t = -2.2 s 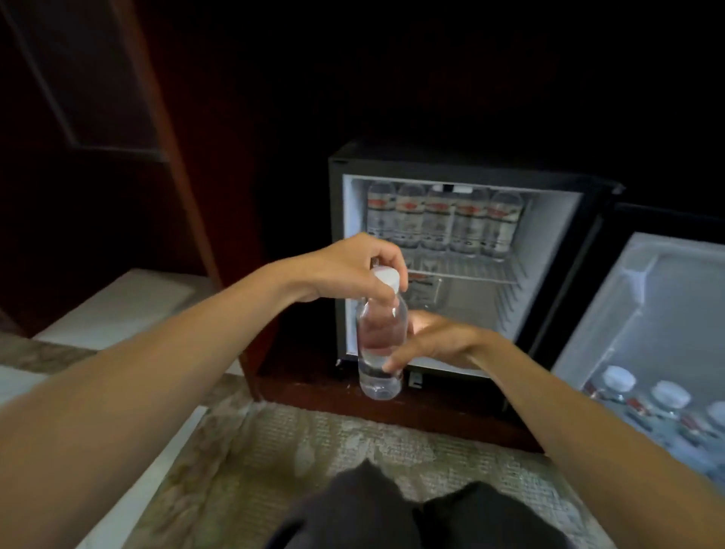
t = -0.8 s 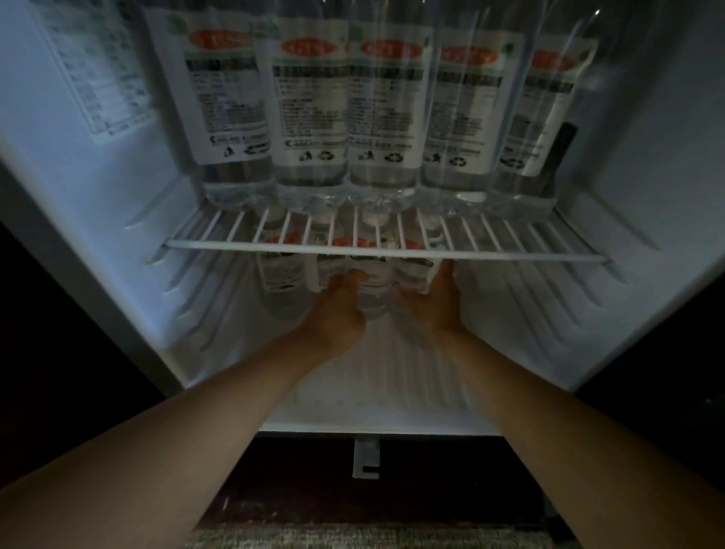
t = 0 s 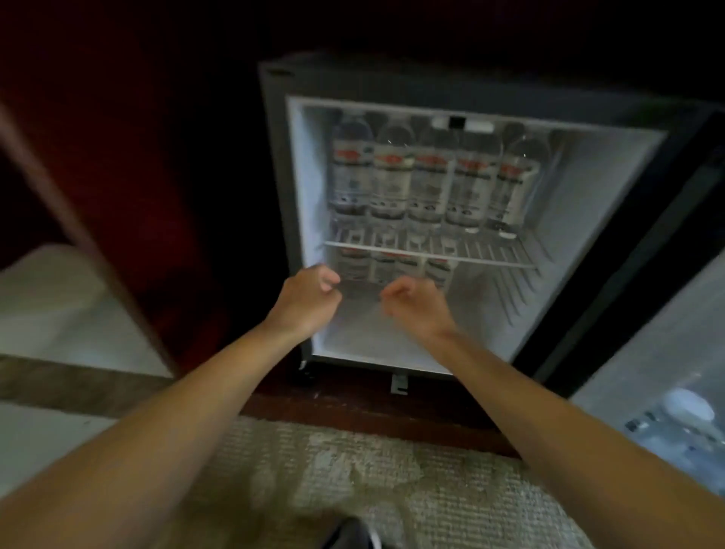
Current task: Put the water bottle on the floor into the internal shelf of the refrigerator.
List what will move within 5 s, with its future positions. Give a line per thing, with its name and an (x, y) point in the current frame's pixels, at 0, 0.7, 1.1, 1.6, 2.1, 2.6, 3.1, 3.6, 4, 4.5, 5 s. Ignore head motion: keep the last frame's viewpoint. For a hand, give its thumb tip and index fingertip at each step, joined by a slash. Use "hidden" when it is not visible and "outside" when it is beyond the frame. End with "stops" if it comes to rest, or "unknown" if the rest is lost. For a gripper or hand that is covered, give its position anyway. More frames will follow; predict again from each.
clear water bottle with white cap: hidden outside outside outside outside hidden outside (413, 336) (447, 311) (471, 280) (470, 281)

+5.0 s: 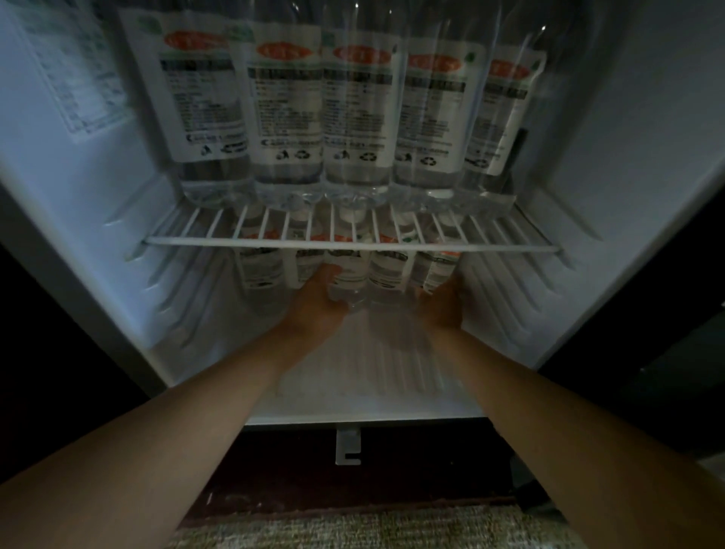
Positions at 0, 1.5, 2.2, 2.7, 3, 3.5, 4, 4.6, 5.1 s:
clear water bottle with white cap: hidden hidden hidden hidden hidden hidden hidden (280, 331) (253, 283)

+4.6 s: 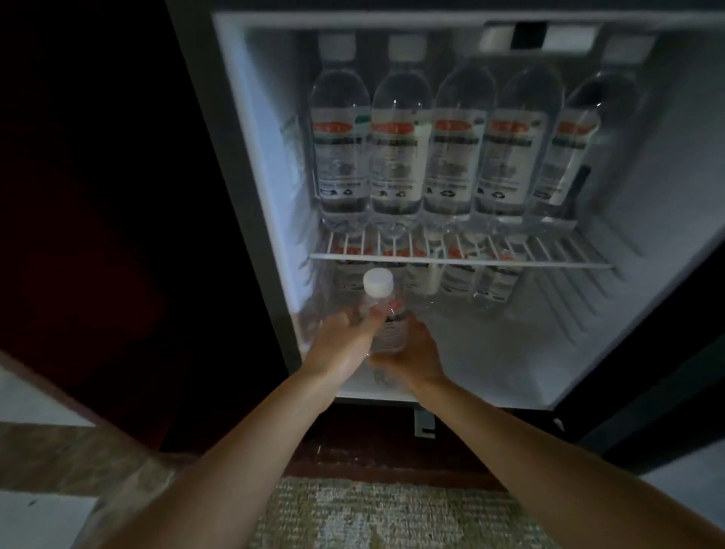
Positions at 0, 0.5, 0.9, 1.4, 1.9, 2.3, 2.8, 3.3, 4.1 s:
clear water bottle with white cap: (383, 323) (352, 286) stops
left hand: (386, 298)/(383, 314) (356, 294)/(364, 281) (352, 299)/(350, 288) (301, 333)/(320, 308) unknown
right hand: (362, 357)/(377, 326) (341, 310)/(352, 280) (341, 310)/(352, 284) (371, 338)/(372, 310) unknown

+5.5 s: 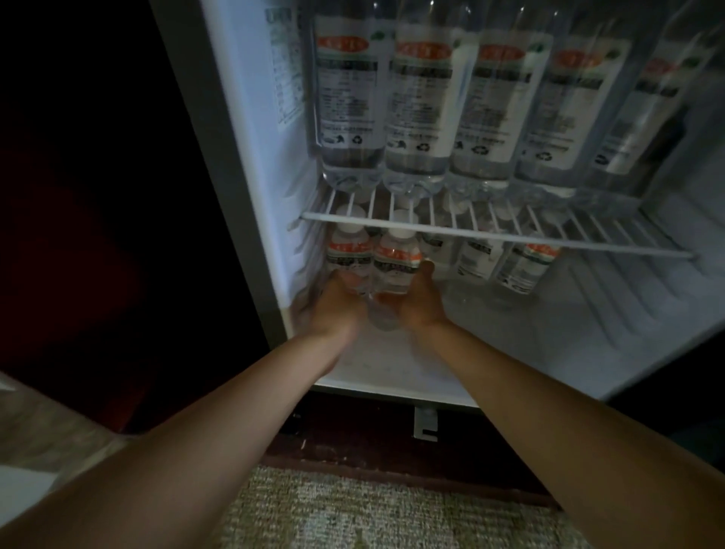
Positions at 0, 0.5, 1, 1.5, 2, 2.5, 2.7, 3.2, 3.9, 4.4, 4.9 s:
clear water bottle with white cap: hidden hidden hidden hidden hidden hidden hidden hidden (464, 378) (448, 298) (443, 272)
left hand: (353, 300)/(358, 279) (324, 331)/(339, 312) unknown
right hand: (374, 294)/(402, 267) (395, 332)/(385, 350) unknown

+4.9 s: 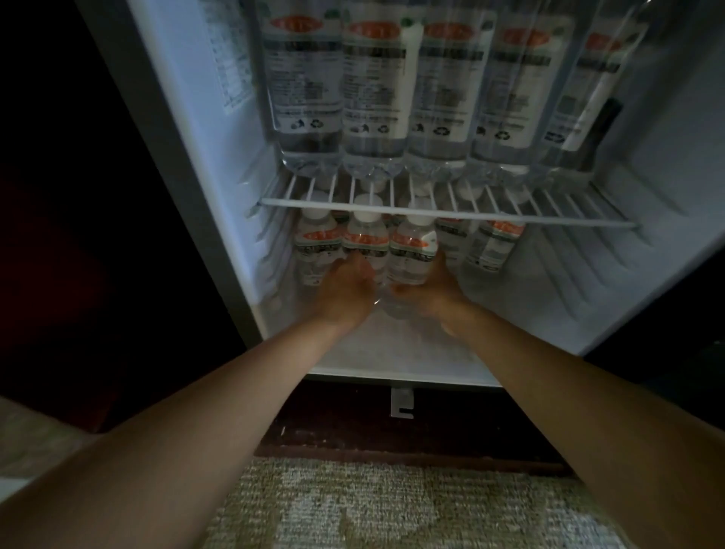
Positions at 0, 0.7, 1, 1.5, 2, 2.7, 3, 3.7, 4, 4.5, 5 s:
clear water bottle with white cap: hidden hidden hidden hidden hidden hidden hidden outside (470, 346) (462, 271) (466, 267)

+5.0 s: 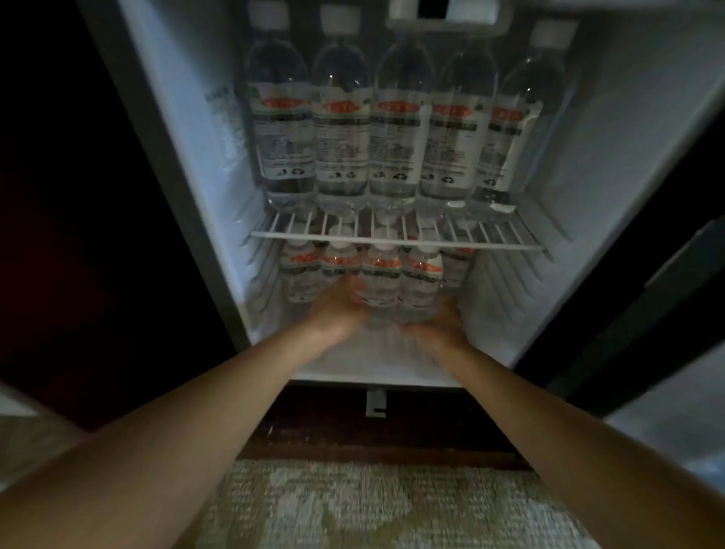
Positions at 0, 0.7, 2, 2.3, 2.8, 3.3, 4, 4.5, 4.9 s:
clear water bottle with white cap: hidden hidden hidden hidden hidden outside (426, 330) (460, 294) (460, 281)

